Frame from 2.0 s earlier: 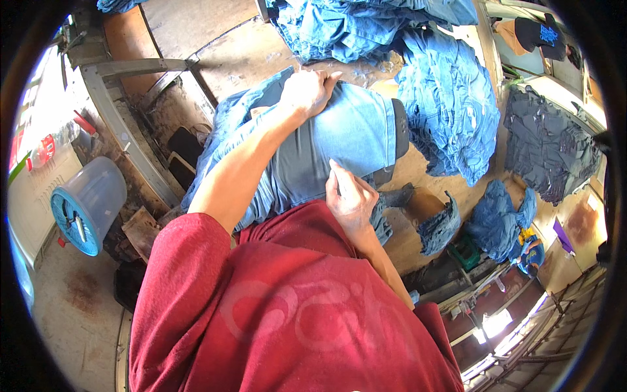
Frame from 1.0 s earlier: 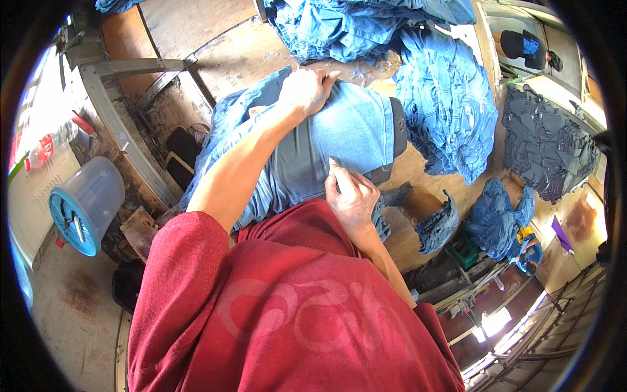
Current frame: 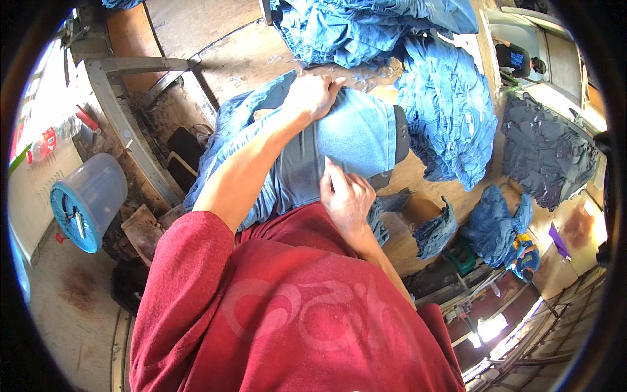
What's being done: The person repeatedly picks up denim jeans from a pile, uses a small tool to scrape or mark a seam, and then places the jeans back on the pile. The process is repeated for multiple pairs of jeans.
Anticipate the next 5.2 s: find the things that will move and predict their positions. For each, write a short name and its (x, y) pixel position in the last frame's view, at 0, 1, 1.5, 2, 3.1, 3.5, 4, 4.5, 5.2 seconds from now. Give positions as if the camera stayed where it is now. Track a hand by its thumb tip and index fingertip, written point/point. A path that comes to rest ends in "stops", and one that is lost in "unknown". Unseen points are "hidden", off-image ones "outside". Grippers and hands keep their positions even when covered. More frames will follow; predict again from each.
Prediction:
light blue denim jeans: (307, 155) (305, 150) (300, 144) (294, 144) (289, 152) (284, 159) (278, 161) stops
small scraping tool: (327, 160) (356, 157) (357, 137) (353, 142) (354, 159) (348, 169) (360, 165) (361, 171) (372, 176)
left hand: (345, 84)/(326, 92) (304, 170)/(300, 168) (301, 169)/(298, 168) (297, 168)/(291, 167) (326, 164)/(324, 163) (324, 165)/(324, 168) (318, 166)/(322, 169) (324, 169)/(327, 177) (322, 171)/(324, 178)
right hand: (329, 172)/(327, 162) (353, 151)/(361, 149) (337, 138)/(334, 139) (331, 135)/(337, 145) (347, 157)/(351, 150) (336, 174)/(338, 169) (341, 167)/(338, 166) (344, 171)/(342, 170) (357, 172)/(355, 179)

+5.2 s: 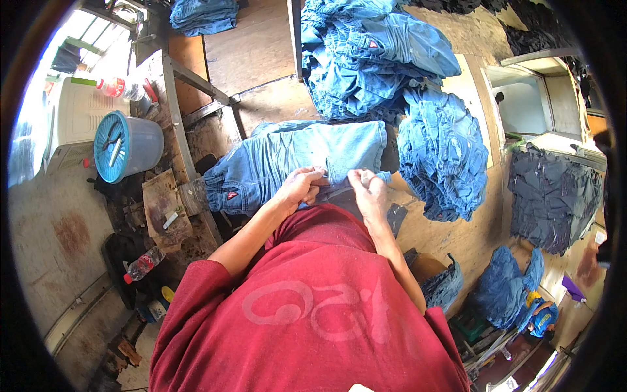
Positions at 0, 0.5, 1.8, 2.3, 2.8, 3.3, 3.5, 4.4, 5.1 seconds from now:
small scraping tool: (364, 176) (364, 175) (361, 179) (361, 178) (361, 178) (362, 179) (377, 169) (364, 158) (341, 167)
left hand: (322, 167)/(324, 176) (322, 172)/(323, 179) (327, 177)/(326, 183) (332, 180)/(328, 186) (333, 178)/(333, 183) (324, 176)/(325, 182) (320, 186)/(329, 161) (313, 186)/(325, 149) (307, 190)/(325, 153)
right hand: (350, 169)/(350, 181) (350, 171)/(352, 183) (348, 175)/(353, 187) (348, 175)/(354, 189) (348, 174)/(354, 188) (348, 175)/(353, 187) (365, 169)/(368, 171) (360, 160)/(366, 165) (335, 188)/(335, 172)

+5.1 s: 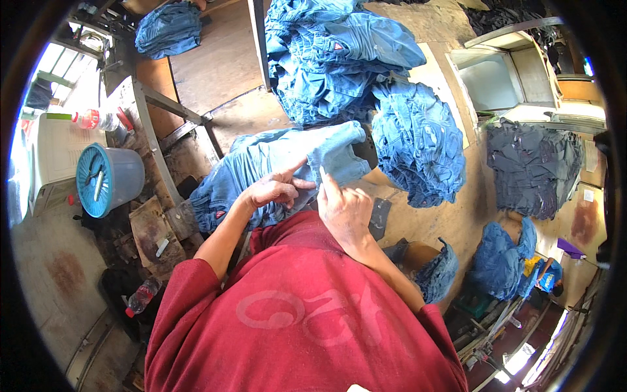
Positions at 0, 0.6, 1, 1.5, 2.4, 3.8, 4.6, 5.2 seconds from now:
light blue denim jeans: (274, 164) (280, 172) (263, 175) (360, 145) (350, 47) stops
blue denim jeans: (419, 137) (419, 137) (419, 137) (419, 137) (419, 137) (463, 117) (354, 97) (330, 164)
small scraping tool: (322, 171) (377, 154) hidden hidden hidden (518, 130) (437, 166) (321, 213)
left hand: (292, 197)/(304, 159) (208, 142)/(192, 145) (176, 160)/(173, 152) (280, 121)/(270, 116) outside (486, 68)/(495, 77) (324, 91)/(329, 89) (298, 153)/(318, 158)
right hand: (320, 191)/(317, 176) (366, 160)/(376, 155) (356, 170)/(361, 170) (468, 104)/(468, 109) (468, 112)/(470, 101) (503, 129)/(518, 128) (381, 147)/(386, 134) (326, 230)/(331, 219)

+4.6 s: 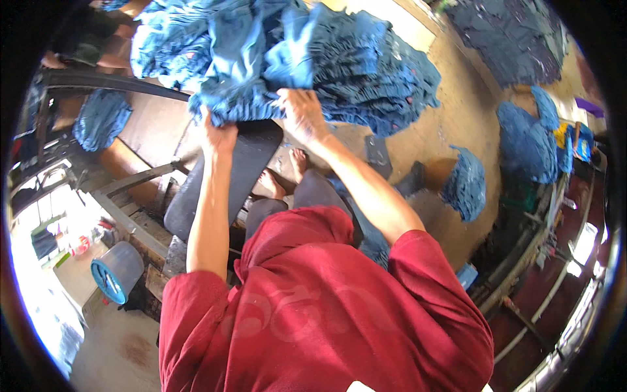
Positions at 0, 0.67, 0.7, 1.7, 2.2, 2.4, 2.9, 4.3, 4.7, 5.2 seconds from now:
blue denim jeans: (250, 73) (259, 152) (257, 153) (225, 194) (232, 187) (246, 186) (235, 184) (240, 188) stops
small scraping tool: (329, 103) (249, 219) (246, 222) hidden hidden hidden hidden (208, 185) stops
left hand: (201, 103)/(208, 94) (208, 175)/(232, 164) (210, 176)/(232, 167) (189, 217)/(180, 206) (184, 211)/(177, 203) (192, 168)/(183, 157) (200, 163)/(198, 158) (206, 167)/(207, 167) stops
right hand: (287, 110)/(278, 97) (263, 231)/(260, 219) (258, 231)/(254, 220) (253, 121)/(260, 115) (268, 88)/(281, 85) (279, 93)/(294, 90) (262, 113)/(270, 103) (214, 193)/(209, 188) (217, 193)/(209, 187) (212, 189)/(206, 182)

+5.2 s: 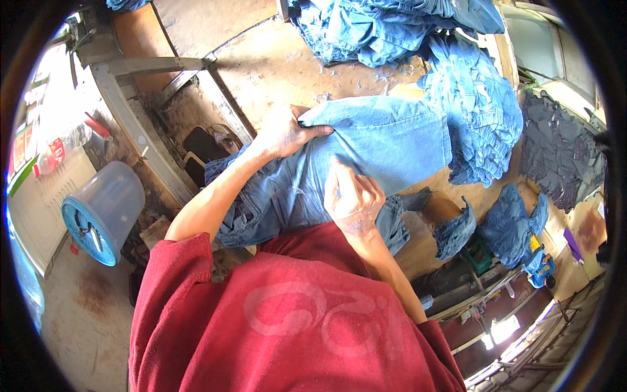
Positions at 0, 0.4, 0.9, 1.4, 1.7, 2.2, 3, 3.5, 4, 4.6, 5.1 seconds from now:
small scraping tool: (333, 159) (333, 172) (332, 159) (334, 162) (338, 181) (337, 173) (339, 166) (340, 167) (341, 168) (379, 172) (349, 167)
left hand: (330, 132)/(314, 122) (330, 132)/(313, 122) (331, 131)/(315, 122) (331, 131)/(314, 122) (331, 132)/(314, 123) (331, 131)/(314, 124) (331, 131)/(313, 123) (331, 131)/(313, 122) (331, 131)/(313, 122) (325, 124)/(305, 104) (313, 189)/(314, 179)
right hand: (338, 173)/(336, 161) (338, 189)/(335, 176) (338, 174)/(334, 163) (339, 175)/(338, 164) (341, 190)/(339, 178) (342, 187)/(339, 177) (343, 180)/(342, 169) (344, 180)/(343, 172) (344, 182)/(344, 176) (371, 181)/(379, 165) (352, 162)/(357, 162)

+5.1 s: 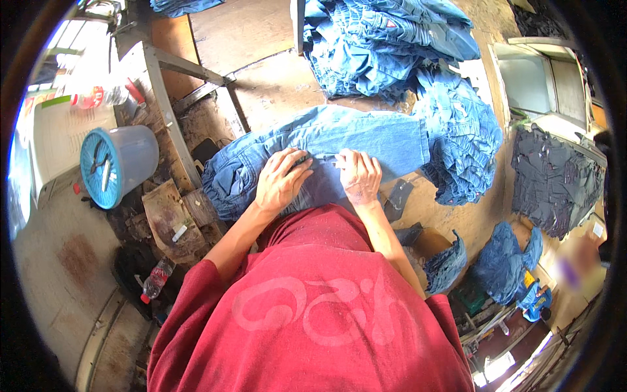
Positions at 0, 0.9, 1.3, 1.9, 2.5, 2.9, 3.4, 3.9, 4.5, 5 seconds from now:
small scraping tool: (339, 161) (348, 156) (345, 161) (346, 162) (352, 166) (360, 169) (362, 179) stops
left hand: (307, 174)/(309, 163) (307, 165)/(302, 161) (312, 172)/(307, 165) (327, 180)/(318, 166) (333, 175)/(333, 173) (327, 177)/(328, 180) (334, 175)/(334, 178) (329, 175)/(332, 181) (331, 175)/(334, 182) (334, 177)/(337, 183)
right hand: (342, 157)/(346, 156) (346, 152)/(350, 151) (328, 160)/(330, 162) (333, 164)/(332, 167) (341, 163)/(355, 177) (347, 163)/(356, 177) (345, 178)/(347, 177) (351, 172)/(351, 174) (345, 177)/(341, 179) (347, 178)/(344, 181)

